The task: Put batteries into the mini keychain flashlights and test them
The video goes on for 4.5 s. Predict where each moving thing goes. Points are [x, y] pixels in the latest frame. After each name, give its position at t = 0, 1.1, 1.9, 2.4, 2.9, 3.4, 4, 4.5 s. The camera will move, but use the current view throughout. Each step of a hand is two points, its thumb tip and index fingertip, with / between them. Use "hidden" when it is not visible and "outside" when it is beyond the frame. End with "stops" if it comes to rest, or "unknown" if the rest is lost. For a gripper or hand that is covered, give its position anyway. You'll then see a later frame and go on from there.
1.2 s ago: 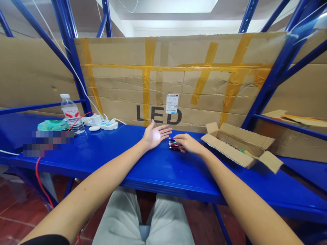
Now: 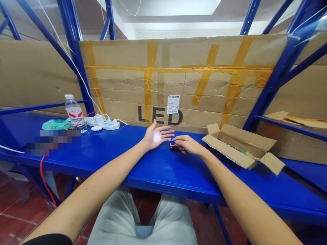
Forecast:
blue mini keychain flashlight: [175, 141] [176, 139] [176, 138] [177, 145] [177, 150] stops
left hand: [156, 119]/[171, 128] [156, 120]/[172, 129] [156, 120]/[171, 129] [176, 146]/[176, 146] [174, 151]/[175, 151] [159, 139]/[157, 141] [160, 140]/[158, 137] [160, 140]/[158, 137]
right hand: [174, 142]/[172, 145] [175, 140]/[175, 144] [175, 139]/[172, 142] [179, 149]/[179, 146] [183, 154]/[182, 152] [193, 141]/[196, 144] [192, 147]/[194, 149] [201, 144]/[203, 147]

